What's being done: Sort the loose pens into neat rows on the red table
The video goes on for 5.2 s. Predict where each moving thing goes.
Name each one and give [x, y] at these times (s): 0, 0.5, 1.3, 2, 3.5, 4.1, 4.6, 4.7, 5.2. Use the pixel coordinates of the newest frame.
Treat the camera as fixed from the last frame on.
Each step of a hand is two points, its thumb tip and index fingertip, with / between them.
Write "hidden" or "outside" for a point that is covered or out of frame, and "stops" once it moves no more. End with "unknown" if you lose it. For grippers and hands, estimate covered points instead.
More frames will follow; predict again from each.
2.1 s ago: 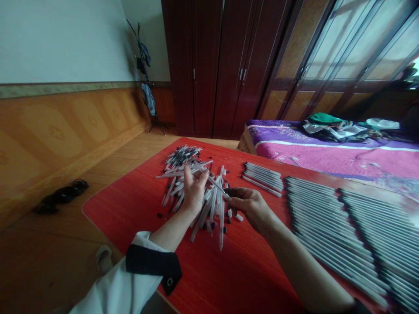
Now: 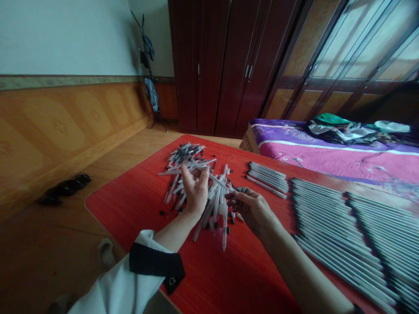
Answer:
translucent pen with black tip: [217, 181] [219, 182] [221, 186] [221, 185] [220, 182] [247, 190] [237, 190] stops
left hand: [209, 167]/[196, 160] [209, 167]/[197, 163] [215, 172]/[203, 165] [215, 171]/[202, 164] [221, 173]/[210, 166] [232, 189]/[239, 180] [230, 182]/[230, 179] [228, 181]/[227, 178] [227, 180]/[224, 176]
right hand: [233, 193]/[235, 194] [231, 192]/[231, 194] [230, 193]/[229, 194] [229, 192]/[227, 193] [228, 194]/[227, 193] [263, 200]/[259, 201] [250, 208]/[248, 209] stops

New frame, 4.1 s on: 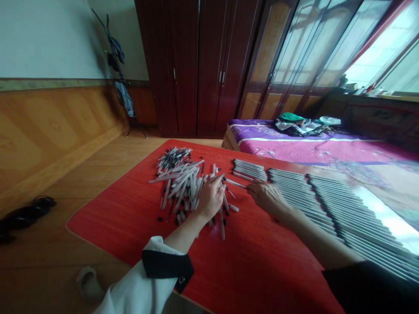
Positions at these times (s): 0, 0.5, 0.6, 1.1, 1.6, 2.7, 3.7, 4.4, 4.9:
translucent pen with black tip: [236, 184] [228, 185] [227, 185] [227, 185] [232, 186] [245, 179] hidden hidden hidden
left hand: [224, 184]/[229, 176] [222, 178]/[221, 176] [221, 178]/[218, 175] [219, 177]/[216, 174] [223, 178]/[222, 177] [222, 181]/[222, 174] [210, 173]/[210, 168] [209, 173]/[211, 168] [197, 169]/[199, 166]
right hand: [250, 190]/[247, 192] [241, 198]/[238, 200] [239, 198]/[238, 200] [239, 198]/[238, 201] [246, 196]/[241, 196] [255, 180]/[252, 180] [244, 174]/[242, 174] [232, 169]/[232, 169] [219, 169]/[222, 173]

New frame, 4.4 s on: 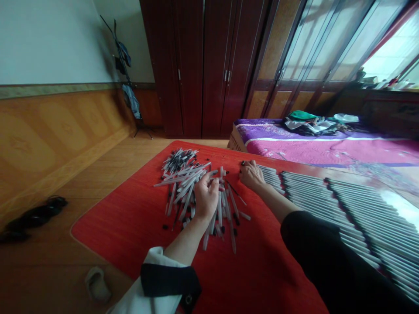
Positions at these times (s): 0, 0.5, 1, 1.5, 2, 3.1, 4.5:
left hand: [218, 178]/[220, 173] [205, 174]/[207, 170] [217, 190]/[218, 183] [222, 191]/[224, 184] [235, 201]/[231, 196] [230, 212]/[230, 201] [206, 187]/[206, 193]
right hand: [242, 173]/[241, 172] [228, 173]/[231, 176] [239, 194]/[241, 196] [243, 206]/[243, 208] [246, 202]/[242, 204] [243, 204]/[243, 205] [225, 247]/[230, 248]

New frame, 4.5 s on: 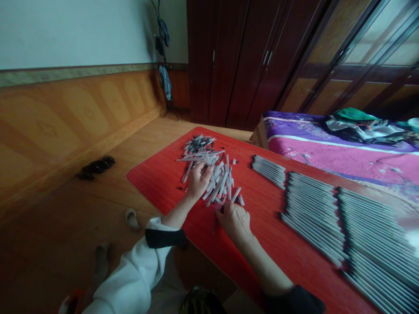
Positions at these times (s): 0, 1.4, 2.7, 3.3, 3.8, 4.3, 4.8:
translucent pen with black tip: [208, 169] [228, 173] [221, 171] [221, 170] [222, 171] [228, 173] [232, 173]
left hand: [212, 166]/[212, 171] [232, 175]/[235, 171] [227, 170]/[228, 170] [228, 169]/[228, 172] [230, 171]/[230, 173] [235, 173]/[239, 176] [236, 177]/[239, 181]
right hand: [219, 210]/[223, 212] [250, 158]/[252, 157] [245, 174]/[243, 175] [236, 197]/[234, 198] [235, 196]/[233, 199] [251, 165]/[247, 164] [247, 167]/[242, 167]

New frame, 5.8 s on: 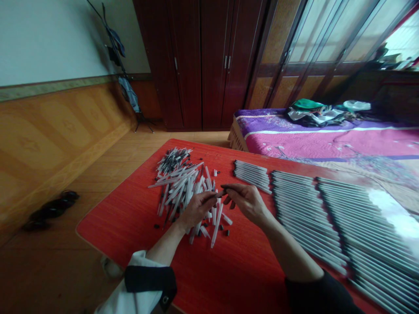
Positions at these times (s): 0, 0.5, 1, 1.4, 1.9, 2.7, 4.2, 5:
translucent pen with black tip: [211, 197] [211, 198] [211, 197] [211, 198] [210, 197] [211, 199] [206, 196] [201, 188]
left hand: [217, 198]/[222, 199] [218, 199]/[223, 196] [218, 200]/[223, 196] [218, 199]/[223, 196] [217, 200]/[222, 197] [219, 201]/[223, 196] [215, 197]/[218, 194] [195, 180]/[194, 179]
right hand: [227, 191]/[218, 188] [225, 190]/[224, 195] [225, 189]/[225, 195] [225, 189]/[225, 195] [225, 190]/[223, 191] [225, 189]/[225, 196] [224, 194]/[224, 197] [222, 199]/[223, 204]

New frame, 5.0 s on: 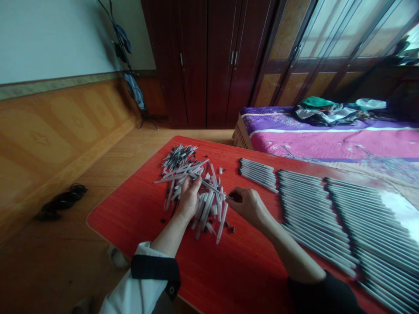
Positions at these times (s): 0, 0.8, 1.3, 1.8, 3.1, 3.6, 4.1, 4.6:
translucent pen with black tip: [208, 185] [209, 184] [211, 187] [213, 187] [252, 186] stops
left hand: [202, 176]/[201, 176] [205, 179]/[203, 178] [206, 181]/[205, 180] [207, 181]/[207, 181] [186, 175]/[185, 172] [197, 179]/[195, 173] [208, 184]/[204, 174] [202, 179]/[199, 172]
right hand: [228, 197]/[229, 201] [225, 195]/[223, 197] [225, 195]/[221, 194] [225, 195]/[220, 197] [247, 193]/[247, 194] [219, 198]/[223, 198] [209, 193]/[213, 202] [222, 189]/[229, 189]

